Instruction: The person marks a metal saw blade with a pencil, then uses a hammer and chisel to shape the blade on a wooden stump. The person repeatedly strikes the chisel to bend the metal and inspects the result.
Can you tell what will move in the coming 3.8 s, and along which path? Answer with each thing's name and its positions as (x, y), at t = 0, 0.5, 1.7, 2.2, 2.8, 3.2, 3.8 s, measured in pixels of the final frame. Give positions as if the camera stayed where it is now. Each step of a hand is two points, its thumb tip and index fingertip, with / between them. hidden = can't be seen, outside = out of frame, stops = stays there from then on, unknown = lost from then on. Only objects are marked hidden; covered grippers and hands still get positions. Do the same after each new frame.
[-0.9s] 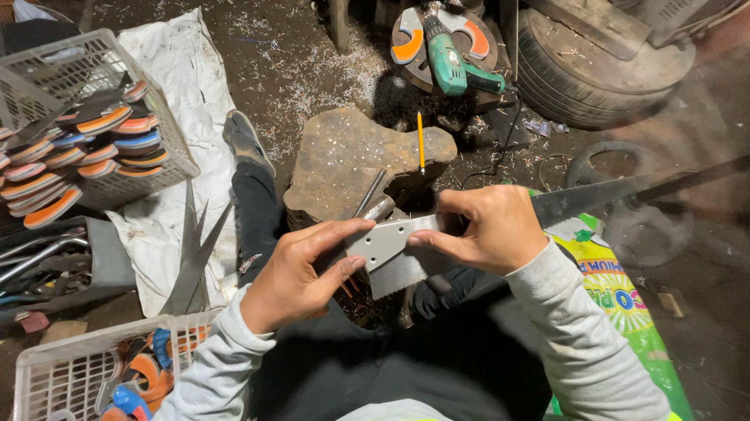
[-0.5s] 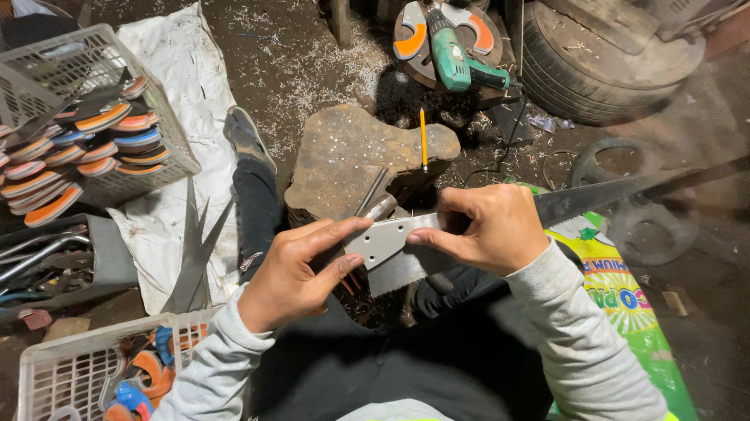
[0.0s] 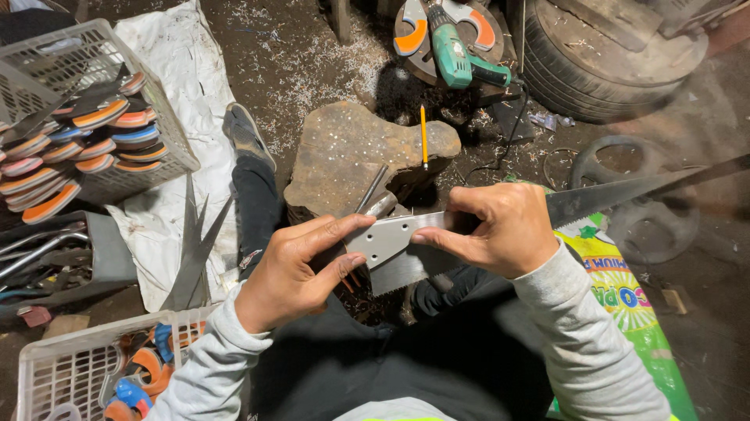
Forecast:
hand saw with orange and grey handle: (431, 242) (431, 242) (430, 246) (428, 247) (418, 241) (319, 173) (327, 173)
small clear jar: hidden hidden hidden hidden hidden (474, 204) (500, 177)
left hand: (359, 261)/(371, 215) (362, 261)/(372, 216) (360, 266)/(363, 224) (360, 267)/(361, 225) (364, 282)/(373, 268) (295, 209)/(298, 199) (303, 199)/(291, 180)
right hand: (418, 238)/(461, 225) (417, 238)/(460, 224) (417, 242)/(461, 227) (412, 245)/(456, 233) (456, 200)/(464, 179) (482, 195)/(515, 177) (509, 148)/(532, 150)

